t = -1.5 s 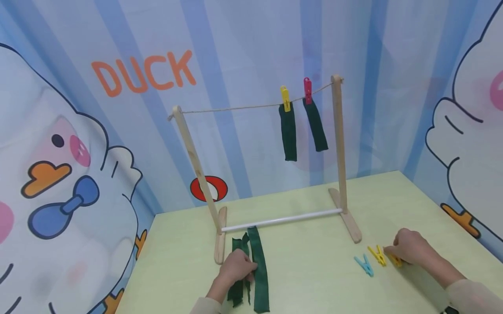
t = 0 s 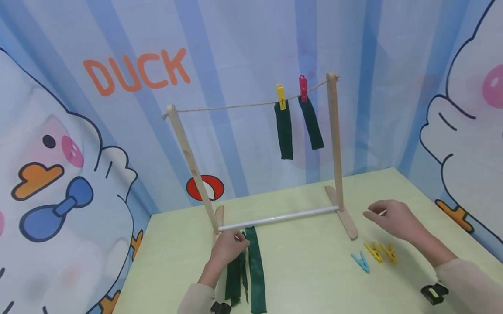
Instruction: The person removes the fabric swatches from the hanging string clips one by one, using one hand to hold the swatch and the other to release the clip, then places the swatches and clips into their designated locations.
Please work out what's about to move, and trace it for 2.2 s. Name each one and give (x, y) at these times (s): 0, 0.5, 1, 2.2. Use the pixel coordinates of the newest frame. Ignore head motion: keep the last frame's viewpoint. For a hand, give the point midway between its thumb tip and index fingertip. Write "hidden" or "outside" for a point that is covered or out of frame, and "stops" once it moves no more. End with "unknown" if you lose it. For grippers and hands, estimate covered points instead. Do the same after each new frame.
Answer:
left hand: (247, 235) (259, 201) (267, 167) (281, 140)
right hand: (356, 209) (335, 171) (315, 136) (276, 93)

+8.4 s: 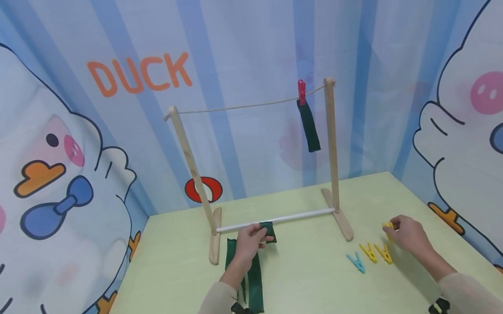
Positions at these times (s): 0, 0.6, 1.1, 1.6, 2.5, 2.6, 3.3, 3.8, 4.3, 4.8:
green fabric swatch: (268, 232) (268, 244) (269, 255) (269, 261) stops
yellow clothespin: (388, 230) (398, 251) stops
left hand: (264, 221) (265, 235) (267, 249) (263, 259) (261, 259) (261, 259) (258, 238) (265, 214) (278, 180) (286, 156)
right hand: (378, 220) (381, 238) (383, 235) unknown

